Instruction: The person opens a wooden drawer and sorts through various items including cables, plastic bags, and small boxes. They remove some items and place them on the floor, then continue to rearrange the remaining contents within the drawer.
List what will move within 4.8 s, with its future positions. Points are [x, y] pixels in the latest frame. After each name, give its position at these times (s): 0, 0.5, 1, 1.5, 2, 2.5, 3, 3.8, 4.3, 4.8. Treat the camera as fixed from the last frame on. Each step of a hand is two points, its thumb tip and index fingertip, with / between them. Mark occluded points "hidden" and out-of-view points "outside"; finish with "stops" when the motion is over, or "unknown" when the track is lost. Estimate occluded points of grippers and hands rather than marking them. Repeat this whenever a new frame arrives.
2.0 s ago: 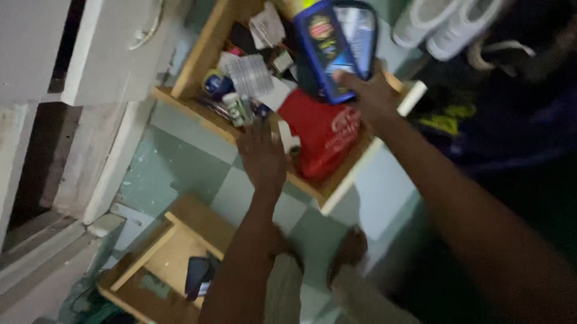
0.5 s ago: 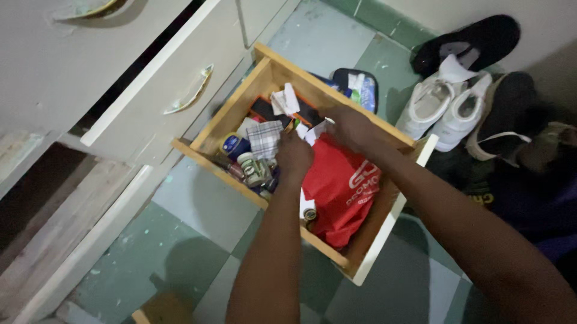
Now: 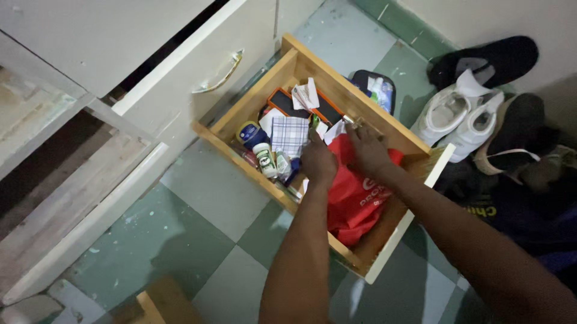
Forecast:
red promotional bag: [356, 193] [376, 179] [338, 137] [362, 97] [366, 86] [443, 42] [395, 61] stops
bunch of small cards and packets: hidden hidden hidden hidden hidden [375, 154] [375, 154] [375, 154] [357, 162] [348, 161]
left hand: [330, 151]/[311, 131] [363, 120]/[353, 108] [302, 115]/[304, 115] [368, 97]/[337, 90] [375, 79]/[335, 72] [382, 105]/[363, 89] [349, 116]/[338, 103] [325, 164]/[307, 151] [330, 160]/[312, 140] [338, 164]/[319, 147]
right hand: [348, 161]/[345, 126] [380, 130]/[385, 109] [346, 160]/[363, 124] [375, 132]/[377, 110] [369, 119]/[371, 102] [436, 79]/[454, 70] [393, 100]/[423, 80] [321, 181]/[329, 163] [369, 159]/[371, 139] [363, 156]/[368, 144]

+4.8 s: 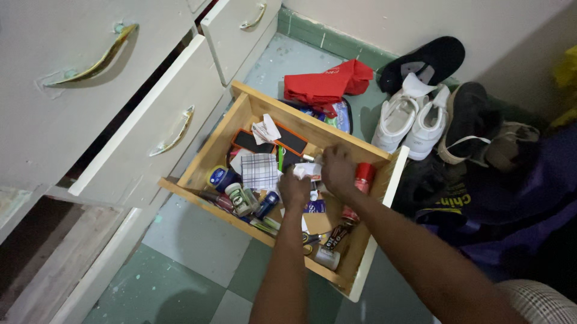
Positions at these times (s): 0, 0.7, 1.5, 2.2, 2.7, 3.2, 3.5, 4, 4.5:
wooden drawer full of toiletries: [287, 187] [287, 187] [287, 187] [287, 187] [287, 187] [287, 187] [287, 187] [287, 187] [317, 193]
bunch of small cards and packets: [307, 170] [300, 166] [310, 134] [313, 122] [344, 109] [335, 106] [333, 108] [345, 106] [345, 106]
left hand: [308, 175]/[291, 164] [298, 159]/[291, 157] [290, 128]/[295, 124] [311, 116]/[302, 106] [328, 122]/[314, 106] [330, 133]/[324, 112] [328, 137]/[323, 116] [314, 136]/[313, 125] [282, 163]/[277, 156]
right hand: [327, 164]/[328, 154] [312, 177]/[322, 167] [308, 143]/[315, 126] [313, 142]/[311, 110] [345, 96]/[349, 92] [335, 106]/[344, 97] [336, 123]/[340, 107] [333, 137]/[331, 118] [329, 170]/[320, 146]

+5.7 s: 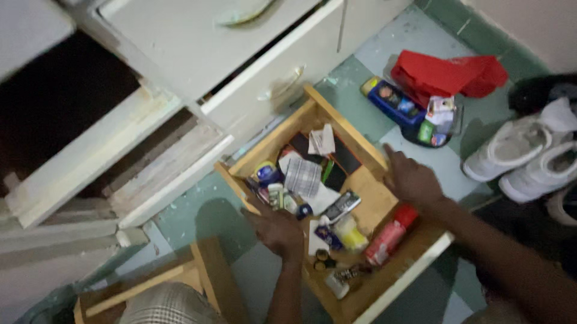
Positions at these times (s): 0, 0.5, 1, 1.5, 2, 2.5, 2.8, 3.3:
wooden drawer full of toiletries: [332, 209] [329, 179] [329, 165] [340, 161] stops
red spray can: [390, 235] [390, 235] [390, 235] [390, 202] [385, 205] [381, 199] [389, 188] [385, 182]
clear jar with yellow label: [349, 234] [349, 234] [349, 234] [364, 187] [359, 184] [371, 193] [375, 196] [371, 205]
left hand: [272, 214]/[250, 195] [291, 192]/[258, 182] [317, 198]/[299, 181] [372, 204]/[360, 176] [379, 213]/[356, 197] [367, 198]/[358, 185] [378, 200]/[367, 186] [386, 203]/[351, 200]
right hand: [383, 180]/[385, 147] [363, 172]/[343, 160] [371, 154]/[361, 144] [397, 196]/[388, 187] [392, 205]/[384, 188] [386, 197]/[371, 185] [392, 194]/[376, 175] [382, 195]/[378, 172]

